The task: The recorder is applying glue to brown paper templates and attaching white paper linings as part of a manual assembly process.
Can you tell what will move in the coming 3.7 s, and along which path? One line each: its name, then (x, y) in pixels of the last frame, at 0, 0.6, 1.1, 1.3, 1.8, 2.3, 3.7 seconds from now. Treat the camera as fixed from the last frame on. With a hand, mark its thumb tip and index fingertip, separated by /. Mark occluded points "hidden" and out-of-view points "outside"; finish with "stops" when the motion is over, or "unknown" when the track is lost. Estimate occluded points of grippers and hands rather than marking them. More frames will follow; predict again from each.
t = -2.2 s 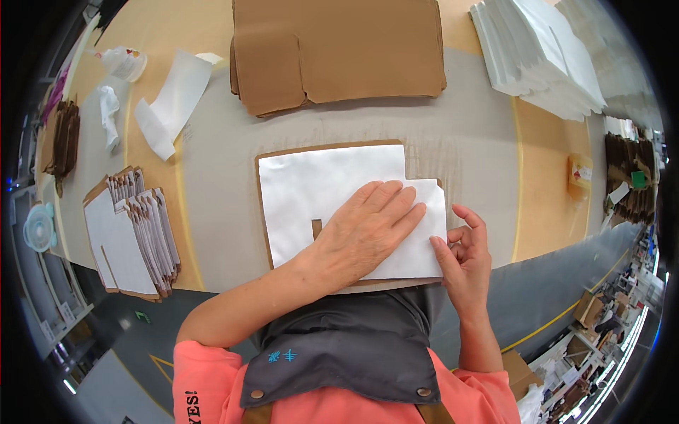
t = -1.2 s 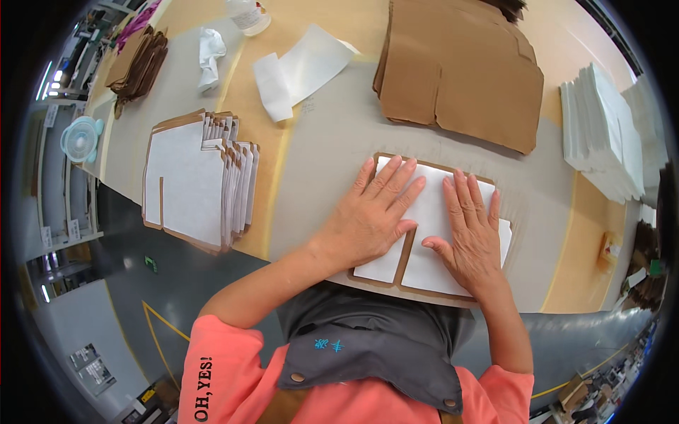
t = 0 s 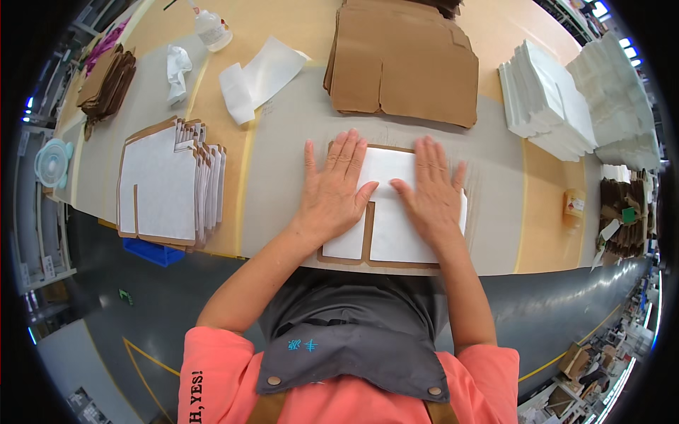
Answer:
white slotted paper sheet: (390, 207) (390, 207) (396, 205) (396, 206) (392, 205) (395, 212) (526, 307)
left hand: (372, 184)/(361, 141) (359, 231)/(353, 178) (335, 198)/(321, 157) (338, 199)/(324, 159) (350, 184)/(335, 144) (357, 183)/(349, 179) (384, 178)/(400, 152)
right hand: (390, 183)/(421, 142) (396, 199)/(406, 164) (378, 158)/(379, 156) (377, 158)/(376, 155) (382, 160)/(377, 157) (384, 174)/(372, 143) (576, 285)/(579, 276)

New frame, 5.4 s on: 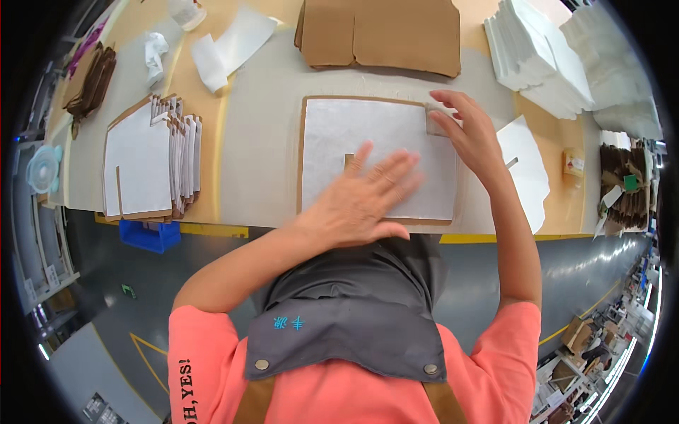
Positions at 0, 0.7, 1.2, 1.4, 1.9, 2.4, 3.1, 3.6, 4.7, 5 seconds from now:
brown template with white lining: (377, 152) (377, 156) (364, 164) (340, 133) (141, 164) stops
plain brown paper template: (380, 30) (380, 30) (380, 30) (380, 30) (380, 30) (380, 30) (388, 8) outside (380, 156) (372, 165)
left hand: (399, 232)/(410, 169) (394, 286)/(424, 249) (316, 177)/(273, 122) (272, 192)/(274, 157) (117, 173)/(100, 158) (132, 157)/(116, 137) outside/(324, 9) outside (313, 166)/(314, 141) (362, 287)/(387, 285)
right hand: (435, 119)/(438, 97) (421, 96)/(427, 95) (430, 141)/(440, 132) (439, 111)/(436, 79) (167, 86)/(184, 68) (330, 65)/(339, 49) (353, 41)/(360, 40) (518, 46)/(511, 30) (448, 147)/(456, 125) (550, 150)/(573, 142)

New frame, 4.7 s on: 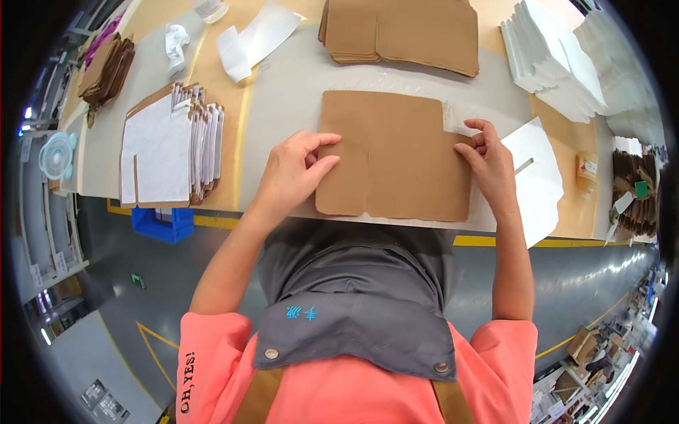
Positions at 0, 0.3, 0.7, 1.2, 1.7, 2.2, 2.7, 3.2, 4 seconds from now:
amber glue bottle: (586, 169) (586, 169) (603, 180) (552, 179) (499, 132) (369, 118) (362, 140) (419, 148) (491, 159)
left hand: (330, 163)/(331, 139) (377, 278)/(401, 277) (354, 421)/(384, 411) (364, 219)/(381, 208) (332, 171)/(337, 155) (342, 181)/(342, 160) (344, 182)/(344, 161) (330, 181)/(332, 161) (318, 181)/(323, 160)
right hand: (461, 149)/(468, 127) (560, 153)/(582, 145) (585, 172)/(588, 174) (565, 202)/(556, 167) (521, 161)/(519, 128) (372, 194)/(420, 106) (372, 201)/(398, 130) (409, 202)/(456, 146) (465, 204)/(526, 160)

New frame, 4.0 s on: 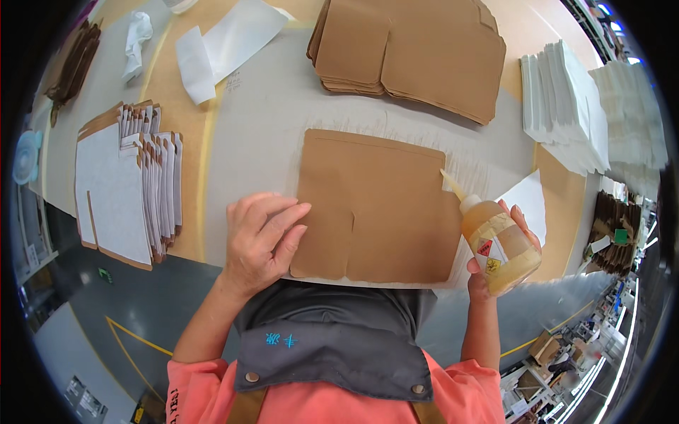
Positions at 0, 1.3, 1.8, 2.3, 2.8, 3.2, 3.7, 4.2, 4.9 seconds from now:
amber glue bottle: (495, 242) (502, 300) (487, 334) (466, 337) (429, 340) (482, 279) (420, 280) (440, 294) (489, 290)
left hand: (297, 227)/(303, 208) (287, 219)/(296, 203) (290, 214)/(297, 201) (291, 215)/(298, 199) (298, 217)/(305, 201) (298, 221)/(302, 204) (302, 224)/(307, 207) (302, 224)/(304, 207) (282, 211)/(289, 199)
right hand: (454, 269)/(525, 227) (462, 319)/(523, 283) (452, 351)/(509, 315) (432, 356)/(490, 313) (399, 364)/(460, 310) (509, 302)/(509, 230) (394, 313)/(481, 237) (433, 319)/(495, 244) (514, 309)/(523, 250)

